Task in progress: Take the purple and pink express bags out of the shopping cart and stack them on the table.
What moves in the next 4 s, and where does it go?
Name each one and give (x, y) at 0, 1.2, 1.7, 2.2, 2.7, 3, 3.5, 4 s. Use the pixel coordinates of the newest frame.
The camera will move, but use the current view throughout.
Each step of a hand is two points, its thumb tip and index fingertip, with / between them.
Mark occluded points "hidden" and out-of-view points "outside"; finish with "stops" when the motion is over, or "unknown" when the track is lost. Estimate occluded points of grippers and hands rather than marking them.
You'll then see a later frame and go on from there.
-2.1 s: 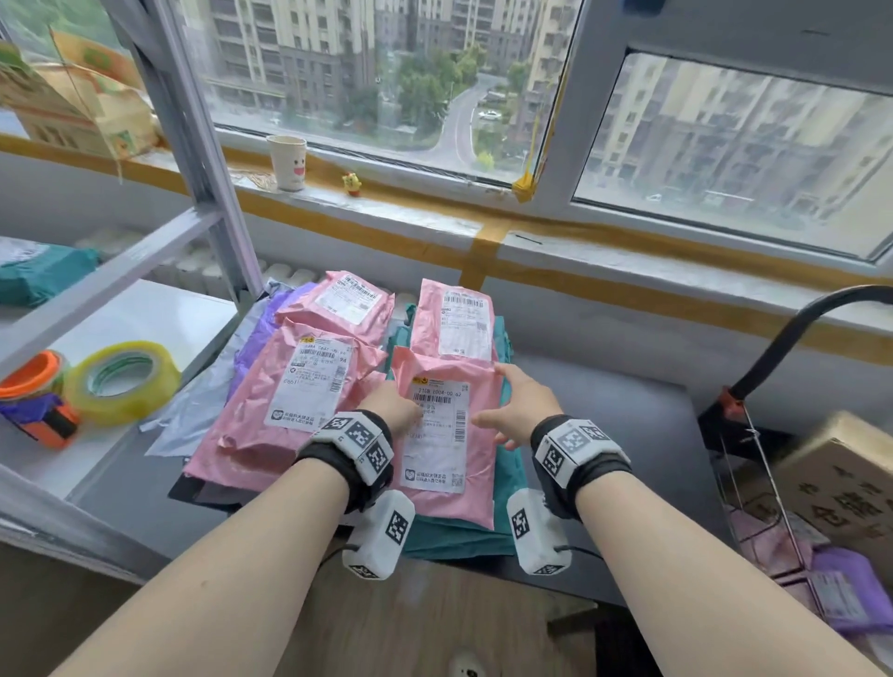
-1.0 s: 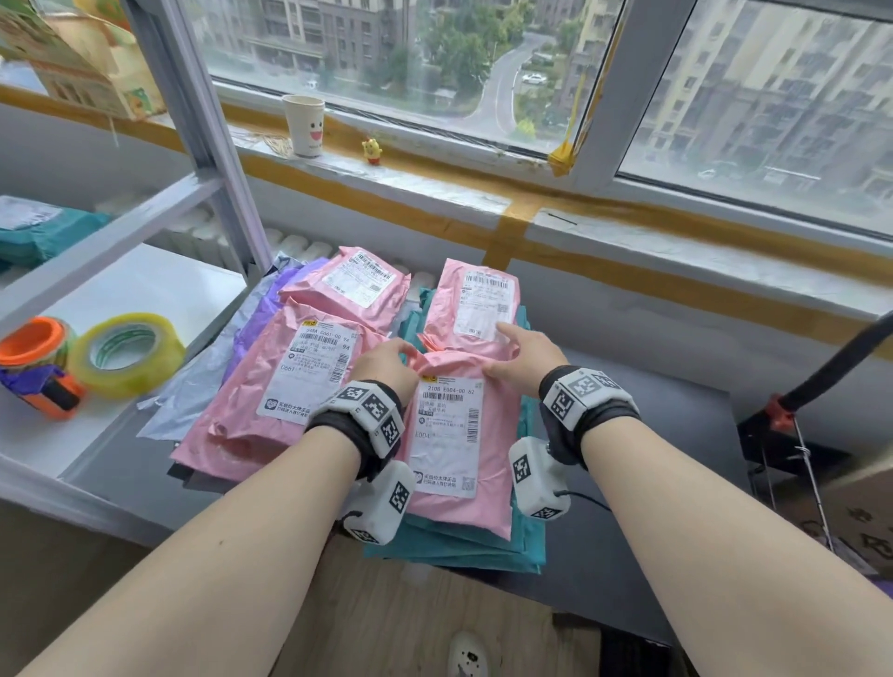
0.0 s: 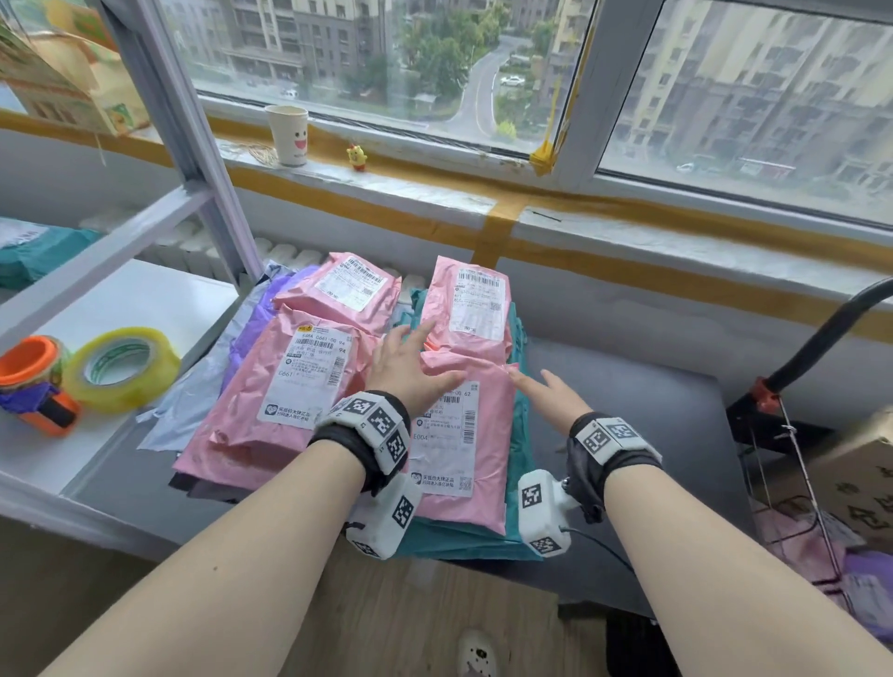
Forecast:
large pink express bag: (455, 441) (470, 462) stops
purple express bag: (871, 586) (871, 586) (871, 586) (871, 586) (871, 586) (871, 586) (879, 595) outside
left hand: (463, 371)/(431, 317) (525, 372)/(512, 327) (811, 515)/(805, 489) outside outside outside (830, 578)/(815, 571) (874, 563)/(837, 563)
right hand: (509, 367)/(543, 367) (585, 393)/(603, 384) (886, 594)/(860, 577) outside outside outside outside outside

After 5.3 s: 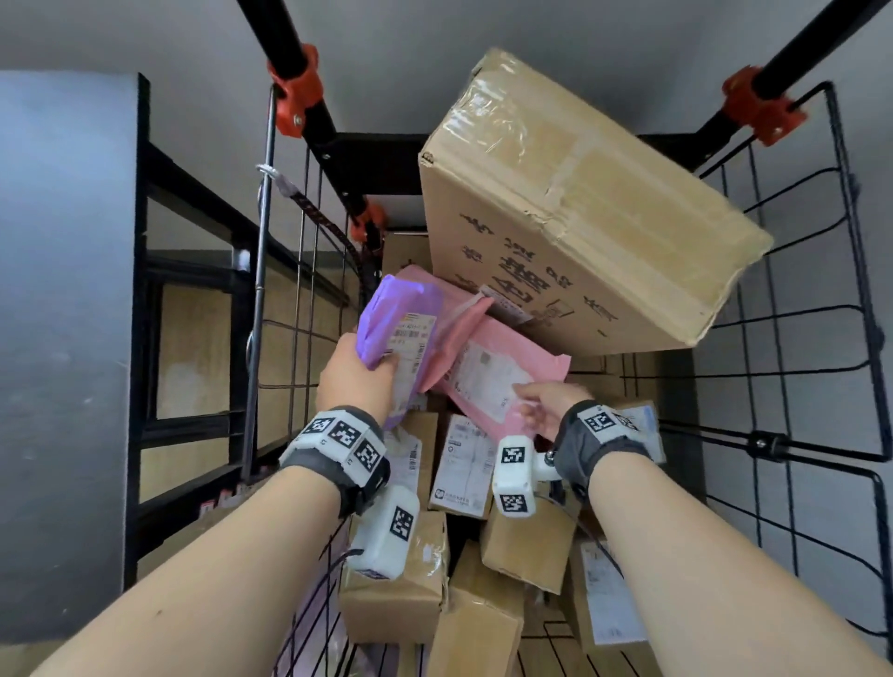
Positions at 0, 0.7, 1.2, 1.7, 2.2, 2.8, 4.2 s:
purple express bag: (399, 342) (188, 352) outside hidden hidden hidden hidden
medium pink express bag: (500, 377) (490, 376) outside hidden hidden hidden hidden
left hand: (390, 349)/(374, 344) (159, 364)/(133, 336) unknown
right hand: (509, 392)/(515, 398) (580, 423)/(600, 440) outside unknown

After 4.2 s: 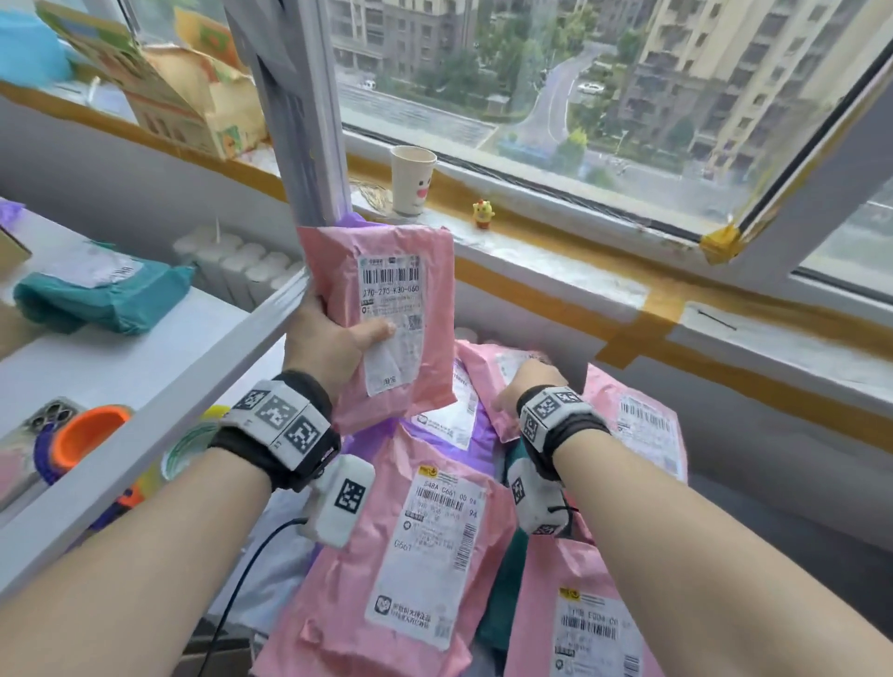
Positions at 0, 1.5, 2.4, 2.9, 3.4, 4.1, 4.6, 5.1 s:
small pink express bag: (494, 374) (501, 378) (489, 382) (513, 344) (483, 445) (483, 445) (483, 445) hidden
purple express bag: (354, 223) (421, 444) hidden hidden hidden hidden (426, 237) (454, 356)
medium pink express bag: (386, 321) (434, 481) (367, 388) (377, 404) (365, 334) (392, 317) (461, 308) (451, 424)
left hand: (389, 321)/(357, 284) (428, 499)/(402, 438) (332, 393)/(341, 398) (352, 415)/(372, 381) (350, 344)/(347, 308) (388, 322)/(379, 288) (450, 316)/(419, 298) (437, 371)/(401, 330)
right hand: (494, 389)/(518, 392) (552, 412)/(558, 417) (549, 416)/(553, 428) (589, 394)/(585, 396) (550, 384)/(527, 387) (482, 356)/(478, 352) (513, 351)/(509, 311) (471, 394)/(468, 373)

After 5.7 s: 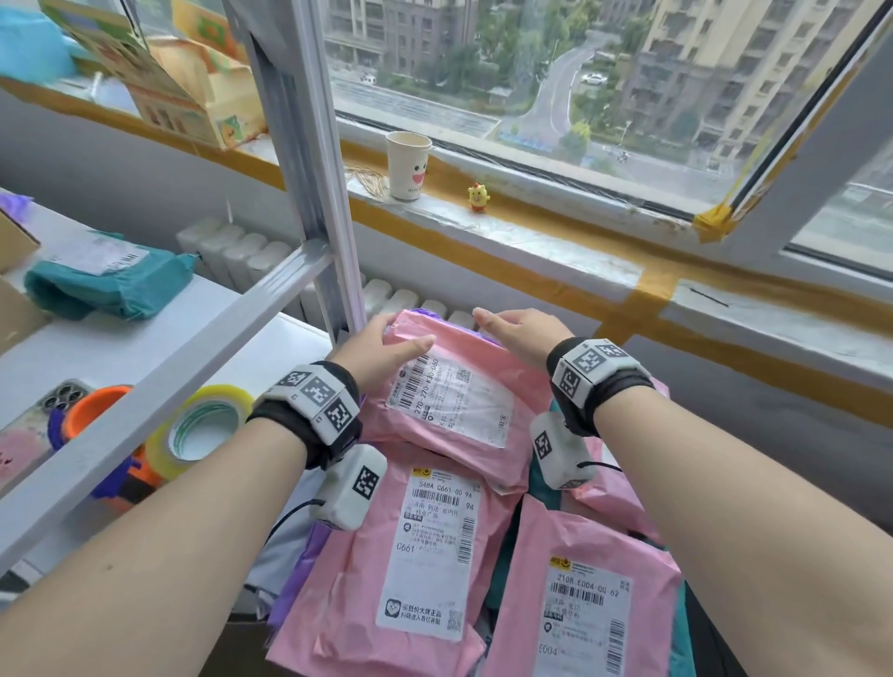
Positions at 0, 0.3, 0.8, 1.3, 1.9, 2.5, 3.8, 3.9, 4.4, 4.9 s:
left hand: (437, 337)/(399, 316) (423, 306)/(390, 277) (687, 403)/(677, 333) outside outside outside outside outside outside outside
right hand: (472, 310)/(481, 328) (502, 306)/(500, 314) (785, 466)/(731, 417) outside outside outside outside outside outside outside

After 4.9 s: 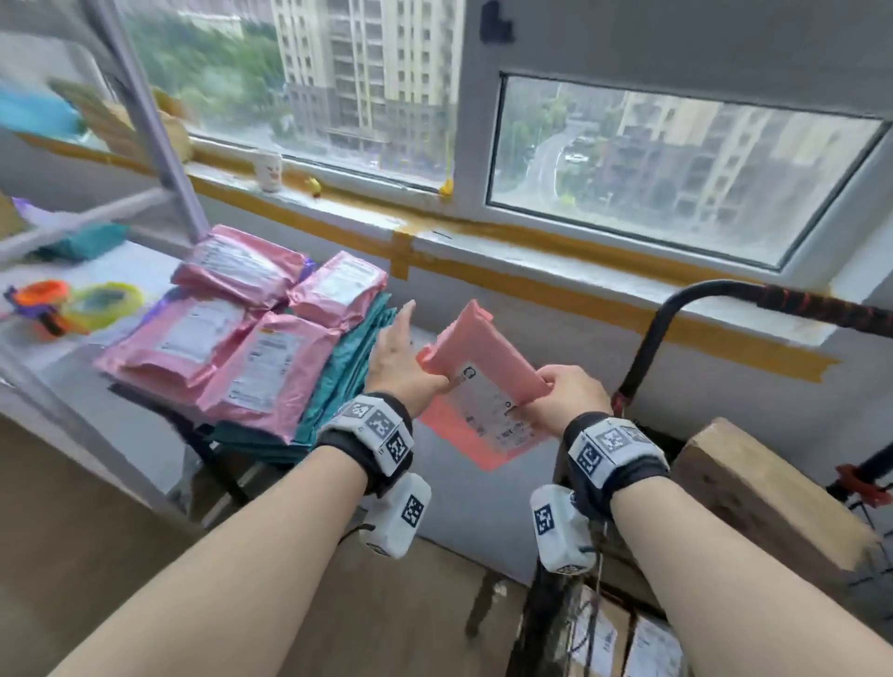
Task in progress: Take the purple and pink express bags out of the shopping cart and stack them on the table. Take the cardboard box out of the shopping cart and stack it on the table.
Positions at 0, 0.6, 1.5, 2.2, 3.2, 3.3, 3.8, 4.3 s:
salmon pink express bag: (481, 387) (302, 336) (199, 348) (212, 340) stops
large printed cardboard box: (767, 505) (767, 505) (767, 505) (767, 505) (767, 505) (767, 505) (767, 505) (731, 505)
left hand: (450, 383)/(412, 303) (235, 303)/(224, 323) (116, 336)/(103, 342) (121, 285)/(106, 287) (593, 437)/(595, 419) (655, 500)/(655, 478) (725, 589)/(715, 575) (709, 454)/(697, 421)
right hand: (513, 413)/(520, 395) (317, 313)/(350, 313) (210, 299)/(201, 283) (223, 276)/(210, 264) (679, 556)/(664, 539) (766, 642)/(749, 621) outside (814, 511)/(821, 489)

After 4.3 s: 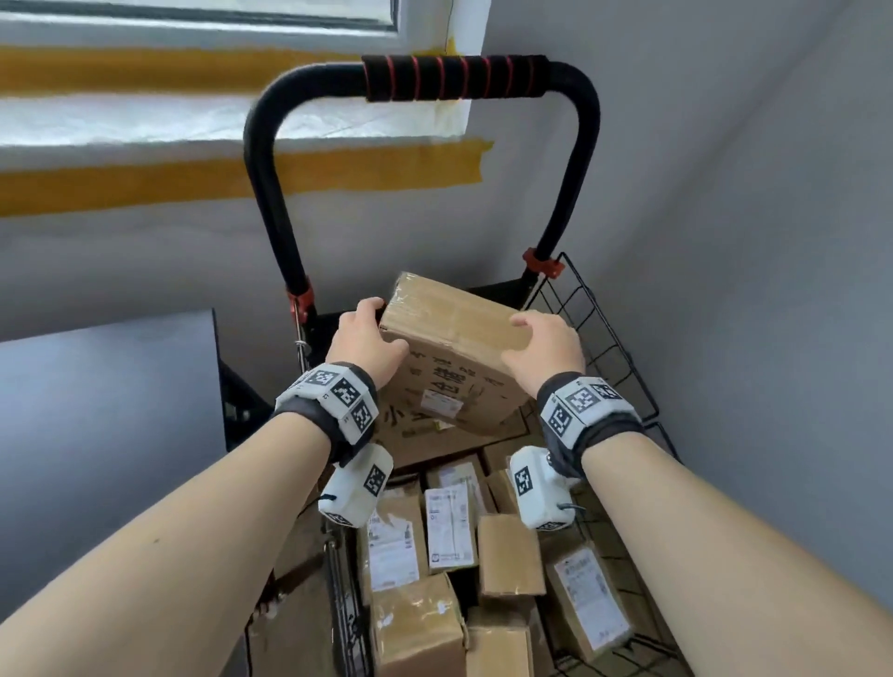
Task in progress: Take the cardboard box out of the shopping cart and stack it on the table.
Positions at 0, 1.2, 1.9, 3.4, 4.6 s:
large printed cardboard box: (455, 352) (526, 334) (255, 381) outside (155, 459)
left hand: (401, 340)/(379, 297) (415, 371)/(378, 339) (57, 575)/outside outside (471, 371)/(457, 359)
right hand: (509, 350)/(510, 317) (616, 318)/(679, 236) unknown

